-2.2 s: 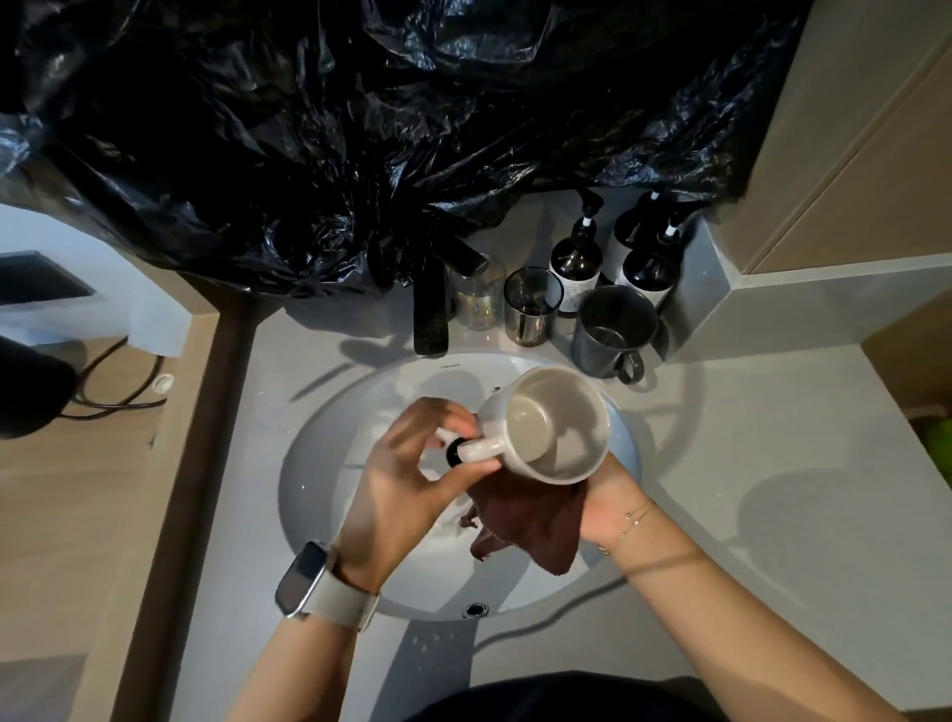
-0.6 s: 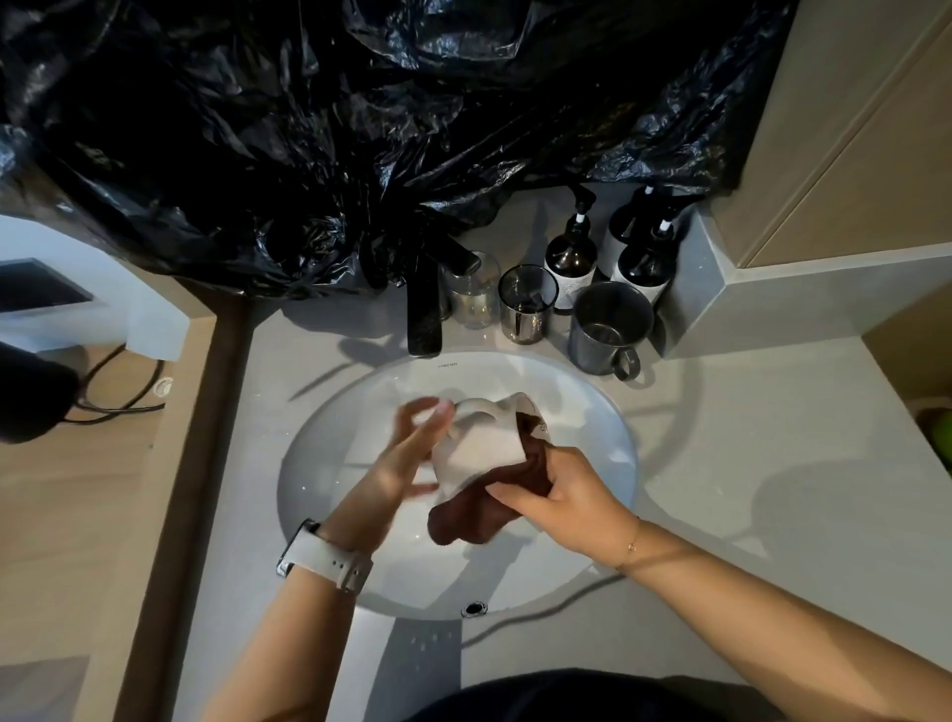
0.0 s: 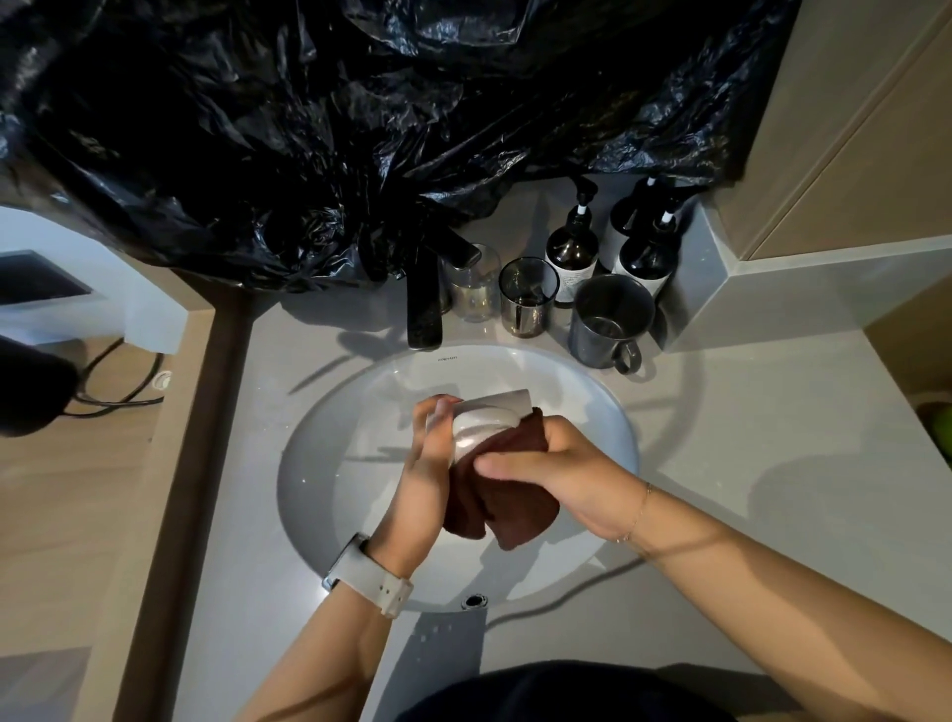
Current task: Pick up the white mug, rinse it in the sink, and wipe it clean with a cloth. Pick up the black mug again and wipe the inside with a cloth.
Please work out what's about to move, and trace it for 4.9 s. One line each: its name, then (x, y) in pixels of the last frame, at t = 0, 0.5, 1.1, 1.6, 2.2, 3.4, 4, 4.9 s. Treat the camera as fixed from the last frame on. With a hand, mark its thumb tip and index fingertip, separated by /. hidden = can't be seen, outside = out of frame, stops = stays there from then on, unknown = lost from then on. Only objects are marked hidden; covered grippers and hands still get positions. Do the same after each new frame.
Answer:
white mug: (488, 420) (495, 412) (461, 453) (482, 453) (484, 469) (709, 456) (759, 447) (777, 447)
brown cloth: (506, 485) (509, 484) (524, 452) (537, 405) (549, 478) (806, 472) (842, 476) (778, 434)
left hand: (451, 397)/(481, 407) (458, 403)/(495, 421) (450, 445)/(476, 445) (449, 422)/(492, 428) (461, 416)/(505, 426) (585, 459)/(597, 450) (544, 477)/(555, 460) (620, 357)/(635, 365)
right hand: (476, 462)/(471, 456) (486, 439)/(486, 449) (527, 468)/(536, 467) (551, 376)/(511, 390) (492, 451)/(508, 431) (779, 457)/(776, 450) (827, 451)/(845, 466) (727, 420)/(749, 393)

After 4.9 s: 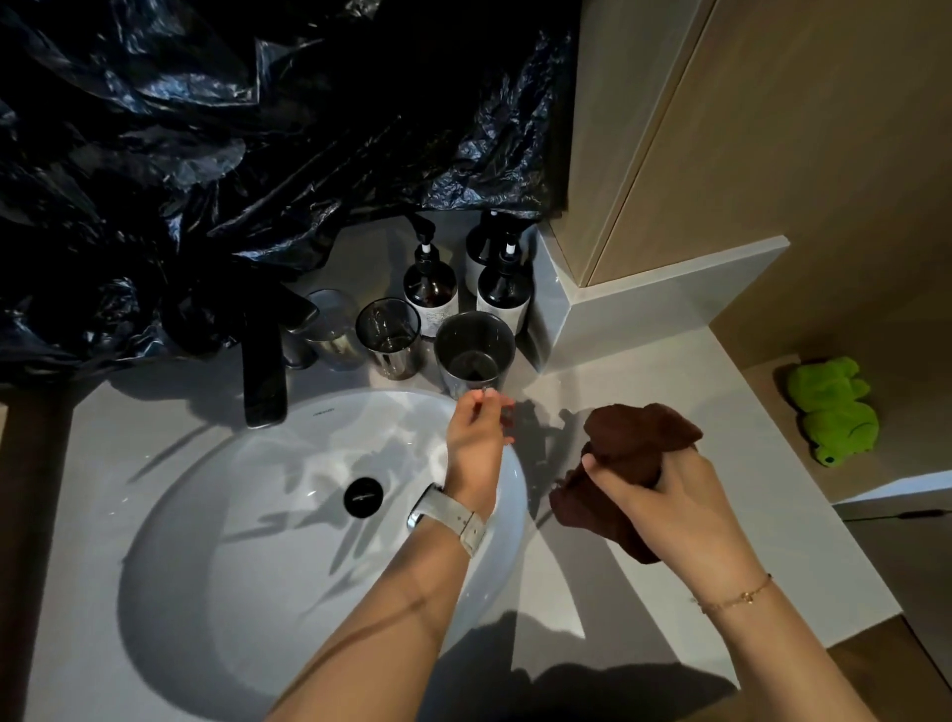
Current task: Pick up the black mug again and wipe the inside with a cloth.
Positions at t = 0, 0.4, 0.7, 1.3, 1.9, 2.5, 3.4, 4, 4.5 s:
black mug: (474, 354) (418, 447) (320, 489) (258, 503) (310, 528) (266, 559) (298, 530) (288, 556) (308, 566)
brown cloth: (622, 469) (557, 474) (514, 500) (507, 534) (334, 501) (328, 536) (294, 522) (319, 529) (325, 584)
left hand: (489, 392)/(504, 400) (385, 493)/(392, 522) (323, 543)/(318, 567) (266, 577)/(254, 587) (258, 556)/(264, 576) (250, 565)/(242, 594) (254, 506)/(317, 501) (251, 512)/(287, 516) (271, 528)/(307, 529)
right hand: (580, 457)/(589, 434) (522, 461)/(523, 448) (482, 483)/(485, 488) (479, 518)/(482, 521) (357, 486)/(333, 450) (296, 551)/(317, 523) (292, 531)/(309, 474) (301, 573)/(278, 566) (326, 592)/(287, 593)

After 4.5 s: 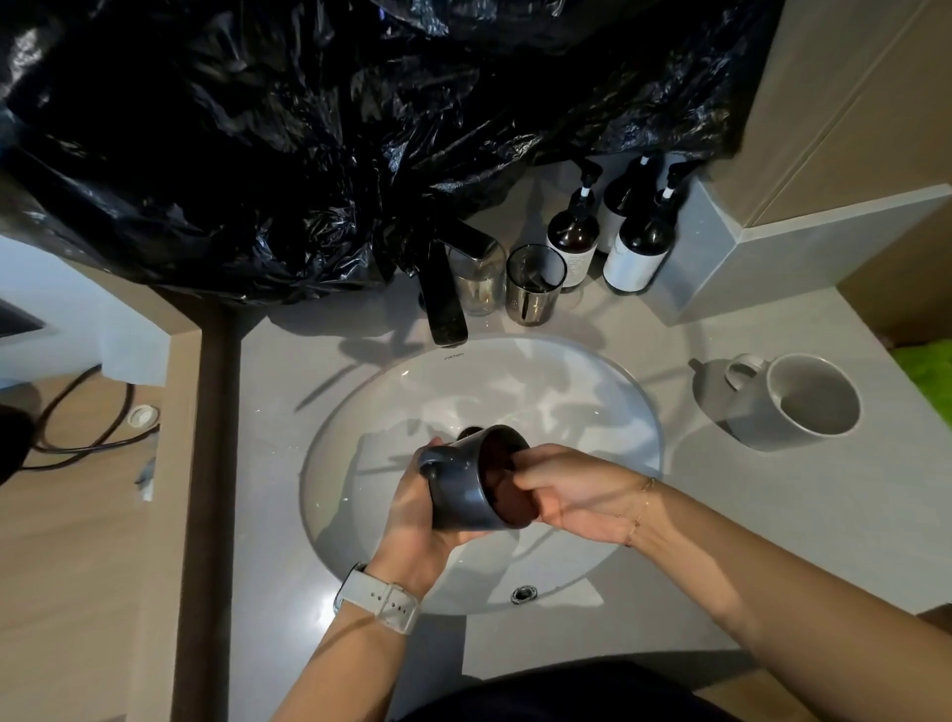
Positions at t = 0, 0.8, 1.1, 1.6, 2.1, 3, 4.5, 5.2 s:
black mug: (478, 478) (473, 465) (481, 469) (490, 471) (470, 450) (462, 468) (478, 482) (487, 475)
brown cloth: (510, 485) (522, 453) (537, 447) (540, 464) (514, 438) (508, 463) (527, 486) (528, 506)
left hand: (445, 441)/(474, 445) (450, 441)/(484, 444) (444, 430)/(487, 433) (462, 406)/(490, 431) (452, 413)/(493, 420) (427, 432)/(459, 440) (446, 448)/(484, 457) (461, 437)/(480, 448)
right hand: (508, 494)/(481, 489) (511, 466)/(501, 424) (519, 461)/(529, 391) (513, 483)/(526, 493) (495, 448)/(521, 470) (493, 474)/(509, 494) (499, 448)/(503, 474) (515, 493)/(512, 507)

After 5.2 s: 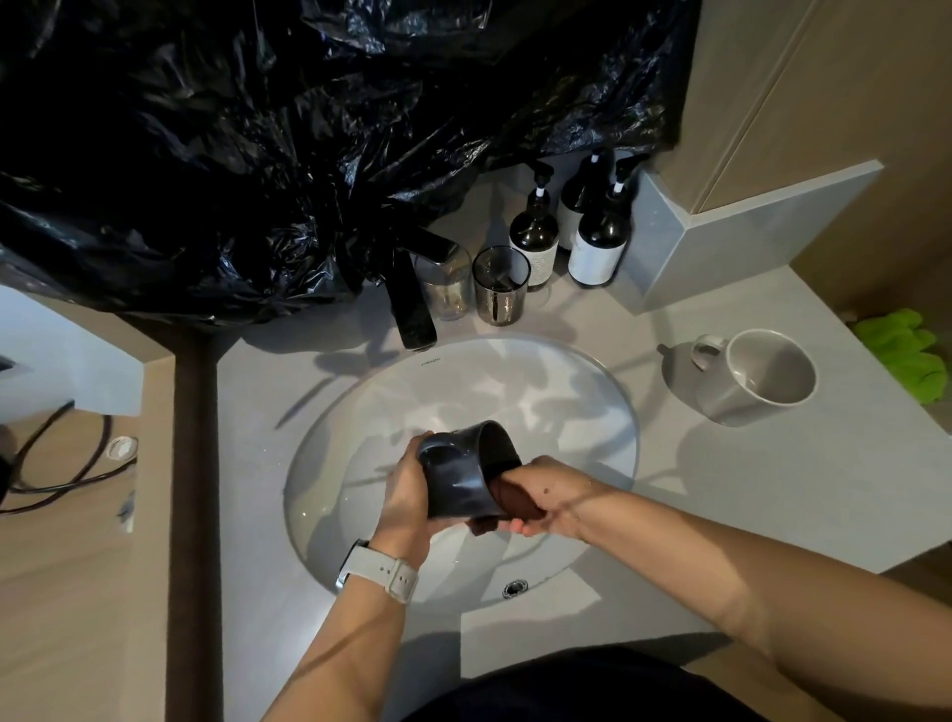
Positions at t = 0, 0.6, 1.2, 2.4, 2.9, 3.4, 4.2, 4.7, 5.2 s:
black mug: (467, 472) (484, 475) (497, 459) (457, 445) (450, 436) (453, 441) (450, 446) (450, 429) (431, 432)
brown cloth: (510, 499) (526, 470) (546, 476) (504, 422) (482, 498) (474, 439) (483, 406) (498, 378) (501, 419)
left hand: (439, 438)/(458, 446) (465, 442)/(496, 455) (480, 414)/(511, 438) (414, 403)/(467, 404) (413, 395)/(462, 409) (427, 408)/(469, 409) (427, 410)/(455, 410) (415, 399)/(457, 390) (391, 408)/(448, 400)
right hand: (497, 488)/(494, 502) (496, 441)/(528, 456) (532, 461)/(537, 493) (498, 443)/(492, 396) (475, 501)/(449, 461) (471, 450)/(453, 405) (468, 402)/(465, 379) (489, 362)/(483, 355) (492, 404)/(485, 419)

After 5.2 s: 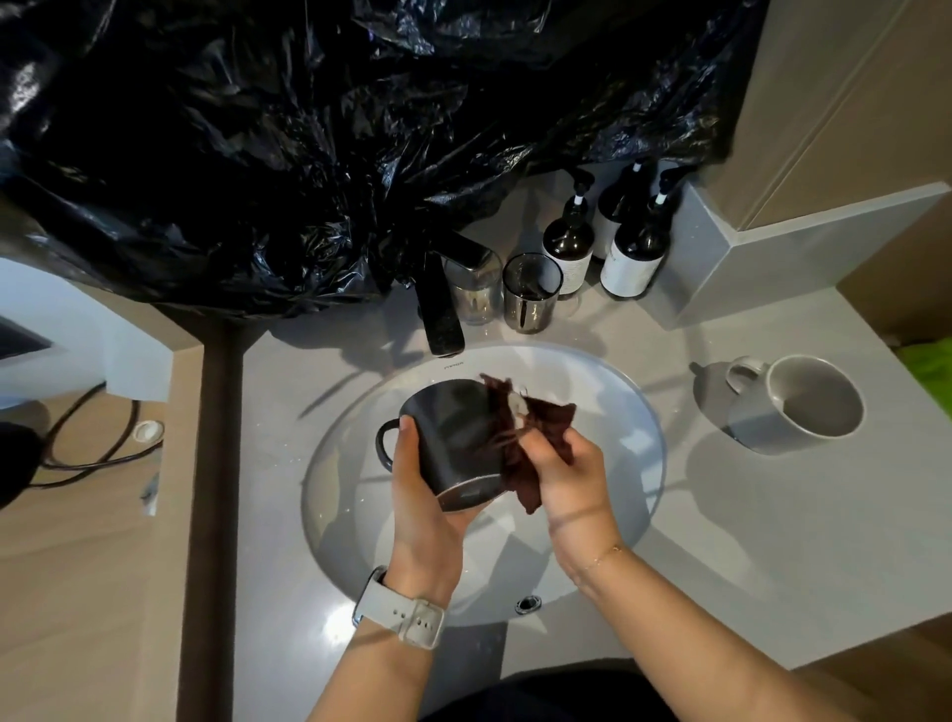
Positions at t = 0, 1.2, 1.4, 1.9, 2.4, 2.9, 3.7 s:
black mug: (454, 442) (498, 472) (489, 447) (474, 444) (520, 473) (487, 473) (452, 464)
brown cloth: (527, 435) (534, 394) (545, 405) (553, 452) (560, 378) (547, 421) (532, 476)
left hand: (415, 416)/(472, 410) (471, 417)/(489, 426) (465, 410)/(459, 438) (444, 410)/(458, 415) (474, 446)/(507, 444) (447, 450)/(475, 444) (405, 438)/(417, 438)
right hand: (518, 418)/(510, 434) (508, 381)/(488, 373) (535, 393)/(514, 385) (525, 423)/(503, 414) (539, 377)/(536, 364) (532, 420)/(524, 396) (517, 469)/(503, 438)

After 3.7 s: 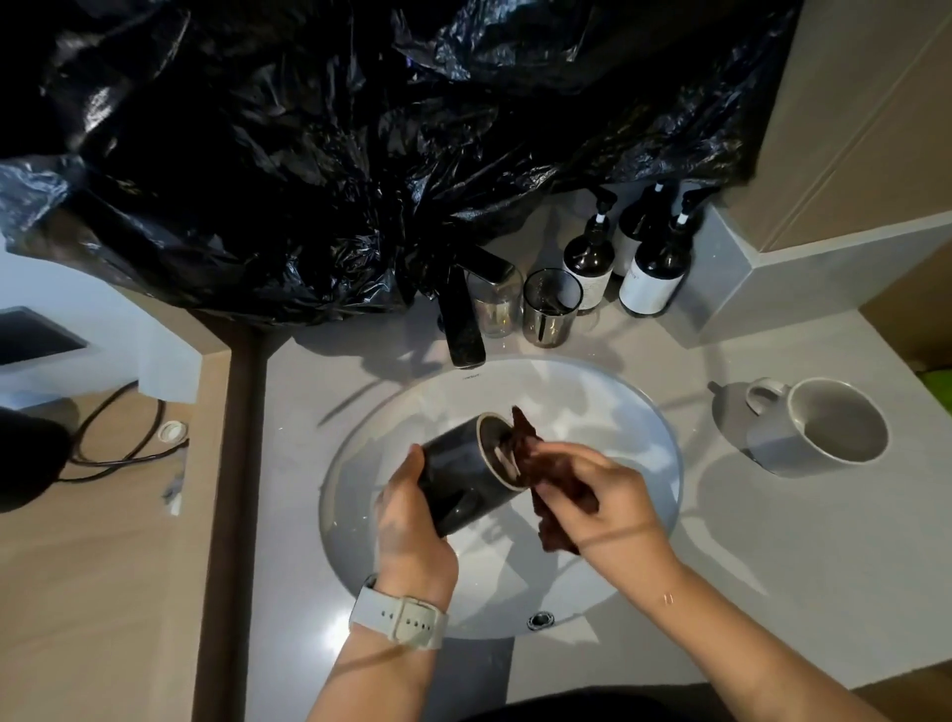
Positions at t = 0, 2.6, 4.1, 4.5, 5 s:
black mug: (470, 473) (478, 444) (513, 425) (525, 440) (495, 462)
brown cloth: (550, 488) (569, 489) (572, 469) (557, 492) (554, 488)
left hand: (425, 446)/(437, 447) (431, 436)/(458, 445) (488, 448)/(481, 474) (512, 444)/(501, 475) (484, 429)/(474, 421)
right hand: (535, 481)/(522, 449) (554, 449)/(552, 449) (558, 512)/(542, 401) (531, 497)/(561, 485) (507, 484)/(507, 463)

